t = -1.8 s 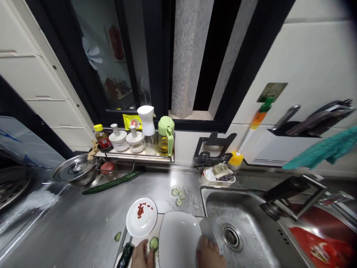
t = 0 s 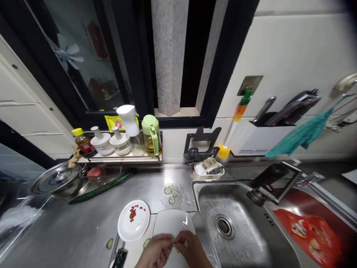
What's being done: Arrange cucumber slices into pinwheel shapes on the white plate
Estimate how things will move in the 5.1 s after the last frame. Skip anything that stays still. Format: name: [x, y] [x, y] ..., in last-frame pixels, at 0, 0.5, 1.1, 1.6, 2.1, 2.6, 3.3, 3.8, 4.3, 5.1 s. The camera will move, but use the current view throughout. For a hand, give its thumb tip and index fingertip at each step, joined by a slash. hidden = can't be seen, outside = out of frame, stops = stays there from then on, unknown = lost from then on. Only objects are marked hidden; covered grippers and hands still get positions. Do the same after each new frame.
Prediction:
cucumber slice: [175, 244] [174, 226] [174, 219] stops
cucumber slice: hidden hidden hidden hidden hidden hidden hidden [148, 243] [149, 243] [175, 243]
left hand: [175, 238]/[172, 237] [173, 221]/[171, 224] [170, 213]/[172, 214] [171, 217]/[175, 214] [170, 219]/[175, 213] [169, 220]/[175, 213] [149, 237]/[149, 230] [146, 244]/[146, 238] [148, 243]/[148, 247] unknown
right hand: [178, 245]/[177, 246] [178, 228]/[178, 231] [180, 218]/[177, 221] [182, 225]/[177, 223] [182, 235]/[175, 224] [182, 234]/[174, 223] [185, 240]/[180, 231] unknown

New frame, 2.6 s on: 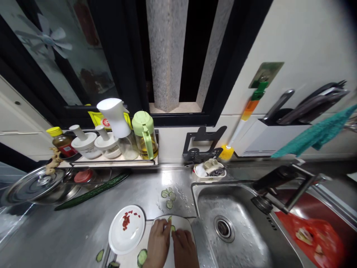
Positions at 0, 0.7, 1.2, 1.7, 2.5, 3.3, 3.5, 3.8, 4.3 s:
cucumber slice: hidden hidden [142, 256] [143, 257] [172, 262] [171, 231] [170, 227] stops
left hand: [166, 228]/[172, 220] [143, 249]/[144, 239] [140, 256]/[141, 248] [143, 257]/[142, 260] unknown
right hand: [179, 243]/[172, 231] [184, 250]/[178, 241] unknown

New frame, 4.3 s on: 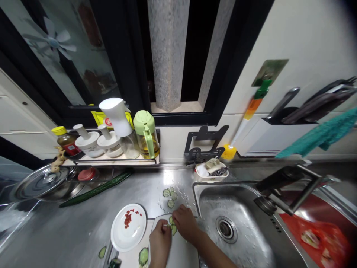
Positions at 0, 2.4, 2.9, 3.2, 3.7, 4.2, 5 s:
cucumber slice: hidden [142, 258] outside outside outside [189, 258] [188, 252]
left hand: [165, 227]/[168, 224] [139, 255]/[141, 257] [155, 260]/[151, 264] [162, 249]/[163, 260] [182, 263]/[181, 259] [181, 256]/[182, 256] [179, 252]/[183, 248]

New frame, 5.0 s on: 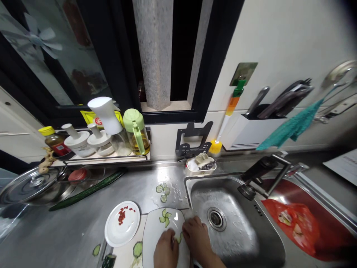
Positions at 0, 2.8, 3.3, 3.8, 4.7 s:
cucumber slice: hidden [138, 246] [161, 254] [176, 260] [180, 237]
left hand: [172, 240]/[175, 236] [135, 248]/[136, 252] [160, 251]/[157, 256] [178, 253]/[175, 253] [175, 233]/[178, 235]

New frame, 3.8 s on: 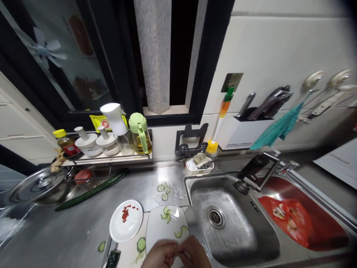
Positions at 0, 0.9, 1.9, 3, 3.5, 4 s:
cucumber slice: [177, 252] [181, 229] [181, 228] [179, 229] stops
left hand: [179, 244]/[177, 245] [176, 228]/[179, 230] [176, 224]/[180, 227] [139, 244]/[139, 237] [139, 242]/[142, 243] [139, 242]/[142, 240]
right hand: [182, 252]/[177, 254] [187, 236]/[184, 240] [186, 235]/[183, 237] unknown

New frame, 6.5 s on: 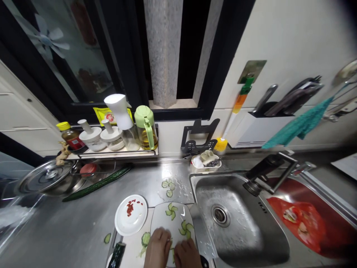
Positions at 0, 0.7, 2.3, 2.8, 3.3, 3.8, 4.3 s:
cucumber slice: [173, 252] [172, 256] [171, 260] stops
cucumber slice: hidden hidden [147, 238] [147, 237] [165, 244] [169, 245] [170, 249]
left hand: [167, 240]/[170, 242] [167, 245]/[170, 247] [143, 238]/[144, 231] [147, 237]/[145, 242] [163, 239]/[161, 244] [169, 237]/[169, 241] [166, 248]/[164, 248]

